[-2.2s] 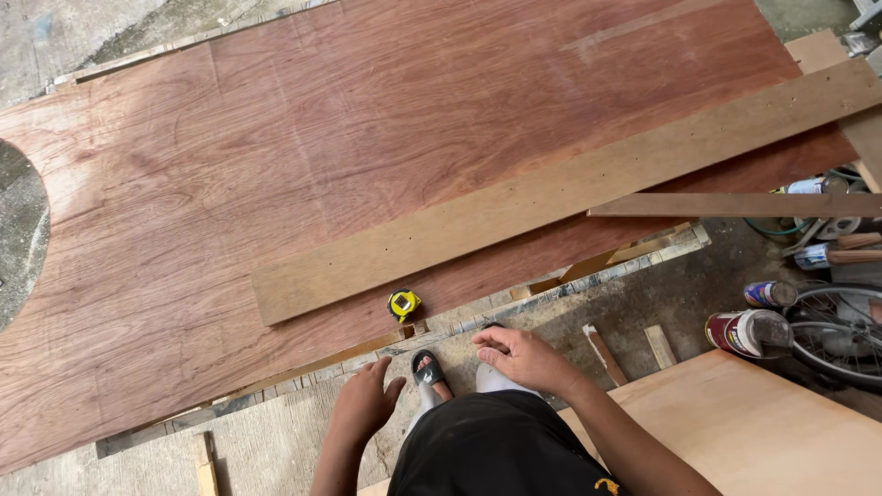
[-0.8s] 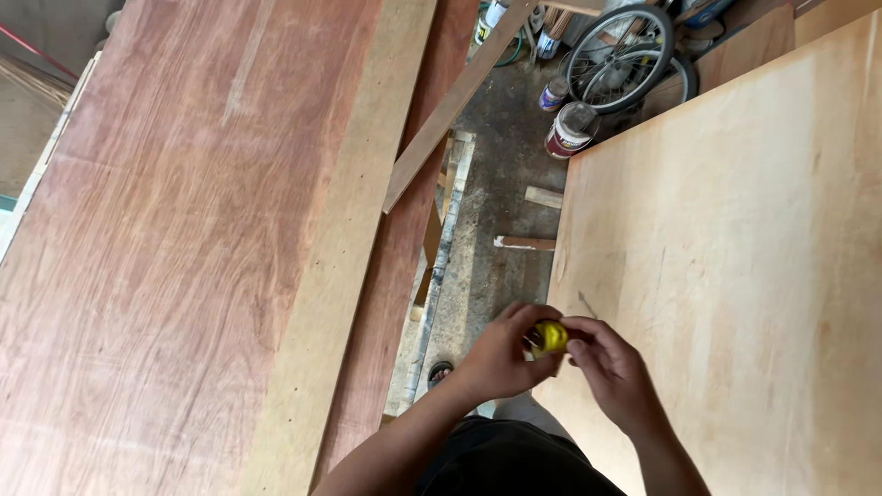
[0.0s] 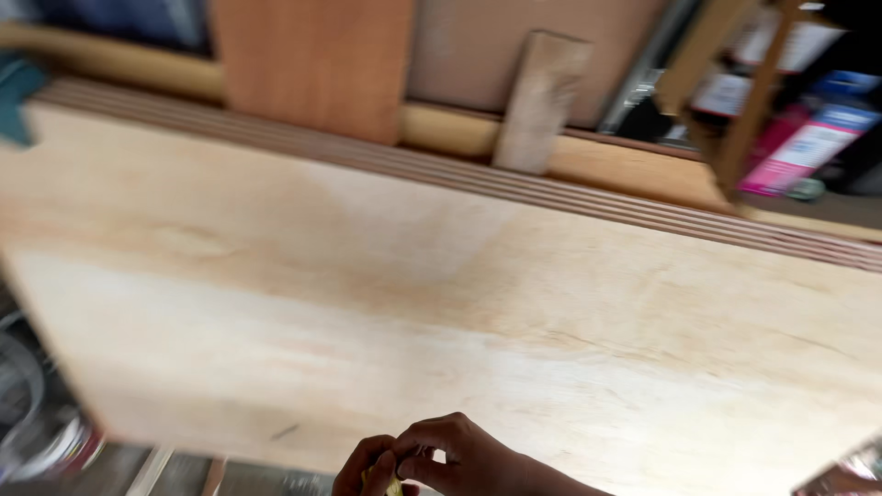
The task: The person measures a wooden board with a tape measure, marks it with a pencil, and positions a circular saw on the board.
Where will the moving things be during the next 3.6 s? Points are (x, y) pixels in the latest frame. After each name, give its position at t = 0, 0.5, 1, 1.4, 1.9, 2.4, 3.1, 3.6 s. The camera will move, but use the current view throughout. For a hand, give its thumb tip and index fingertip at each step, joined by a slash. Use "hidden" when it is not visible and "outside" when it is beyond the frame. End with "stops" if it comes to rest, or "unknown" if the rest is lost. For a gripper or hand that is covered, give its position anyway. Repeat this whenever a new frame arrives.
yellow tape measure: (386, 482) (534, 364) (721, 366) outside hidden hidden hidden hidden
left hand: (390, 456)/(402, 453) (562, 369)/(567, 352) (750, 388)/(758, 370) outside outside outside outside outside
right hand: (401, 466)/(392, 471) (835, 414)/(810, 393) outside outside outside outside outside outside

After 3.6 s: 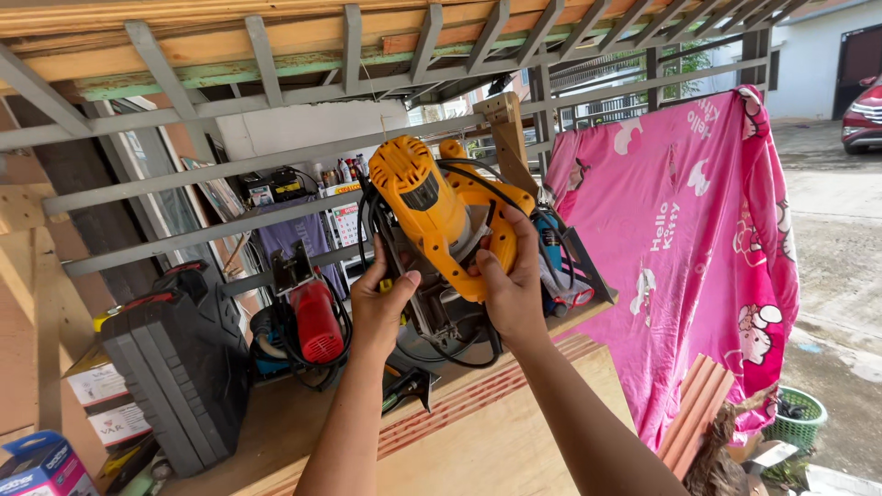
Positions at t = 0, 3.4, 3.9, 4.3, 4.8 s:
yellow circular saw with black cord: (441, 241) outside outside outside hidden
right hand: (488, 252)/(510, 207) outside outside unknown

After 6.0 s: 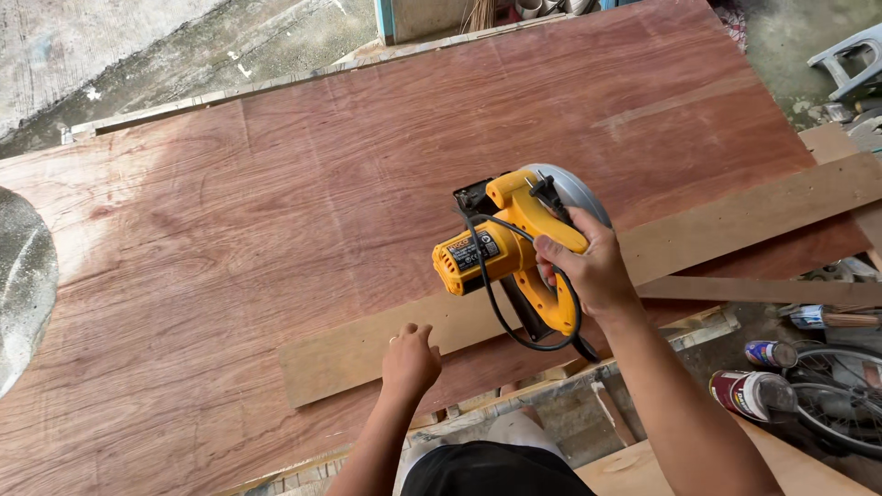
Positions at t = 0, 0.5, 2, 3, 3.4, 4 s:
yellow tape measure: hidden hidden hidden hidden (477, 320) (598, 259)
yellow circular saw with black cord: (521, 245) (510, 185) (475, 165) (478, 172) stops
left hand: (436, 353)/(430, 335) (456, 336)/(444, 323) (450, 337)/(443, 322) (456, 333)/(441, 318) (455, 285)/(478, 296) (555, 323)/(538, 305)
right hand: (536, 235)/(542, 218) (529, 166)/(529, 143) (458, 179)/(469, 160) (477, 302)/(471, 289) (522, 326)/(517, 308) (605, 259)/(614, 251)

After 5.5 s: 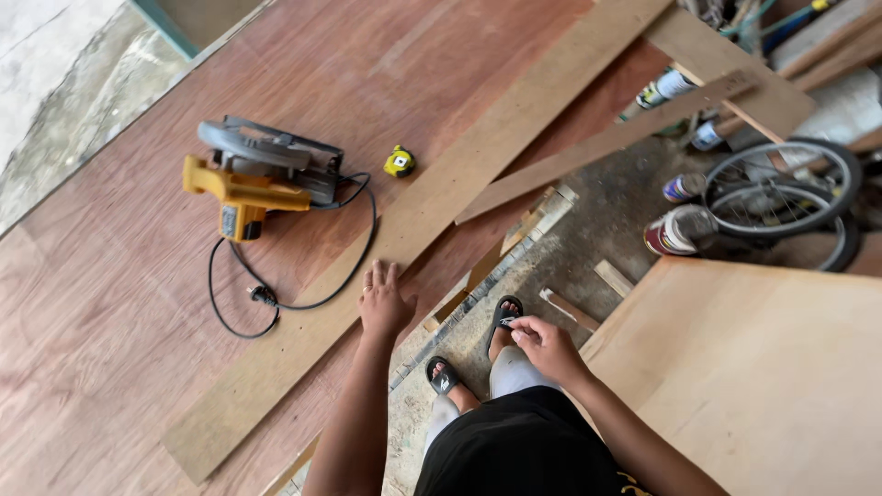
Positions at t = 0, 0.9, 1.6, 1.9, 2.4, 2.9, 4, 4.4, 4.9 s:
left hand: (416, 301)/(393, 267) (580, 203)/(551, 193) (642, 233)/(617, 222) (580, 274)/(554, 267) outside outside outside outside outside
right hand: (516, 333)/(510, 326) (795, 231)/(789, 223) (715, 170)/(702, 166) (597, 191)/(586, 191) (445, 477)/(434, 481) outside outside outside outside

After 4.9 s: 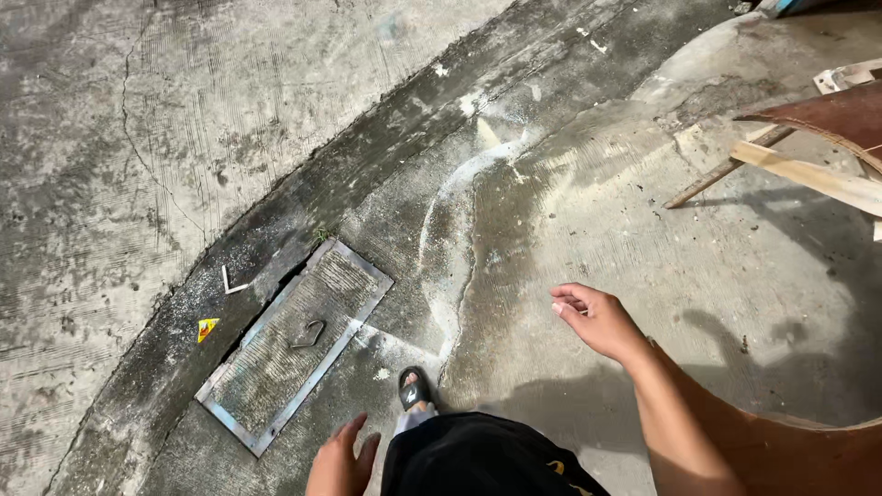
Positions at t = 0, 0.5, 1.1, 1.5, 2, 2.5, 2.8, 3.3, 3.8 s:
left hand: (378, 439)/(366, 415) (612, 78)/(626, 68) outside outside outside outside outside outside outside
right hand: (557, 307)/(550, 295) (697, 120)/(696, 114) outside outside outside outside outside outside outside

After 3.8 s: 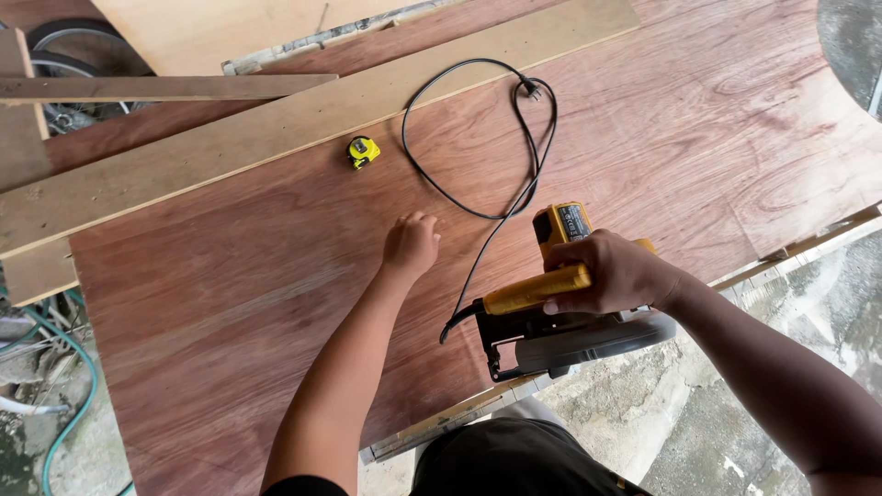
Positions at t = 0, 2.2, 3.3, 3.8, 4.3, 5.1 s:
yellow circular saw with black cord: (568, 303) (259, 290) (255, 276) stops
left hand: (437, 237)/(435, 225) outside outside outside outside outside
right hand: (547, 309)/(544, 278) (159, 291)/(179, 278) (163, 383)/(156, 381) (154, 397)/(163, 382) outside outside

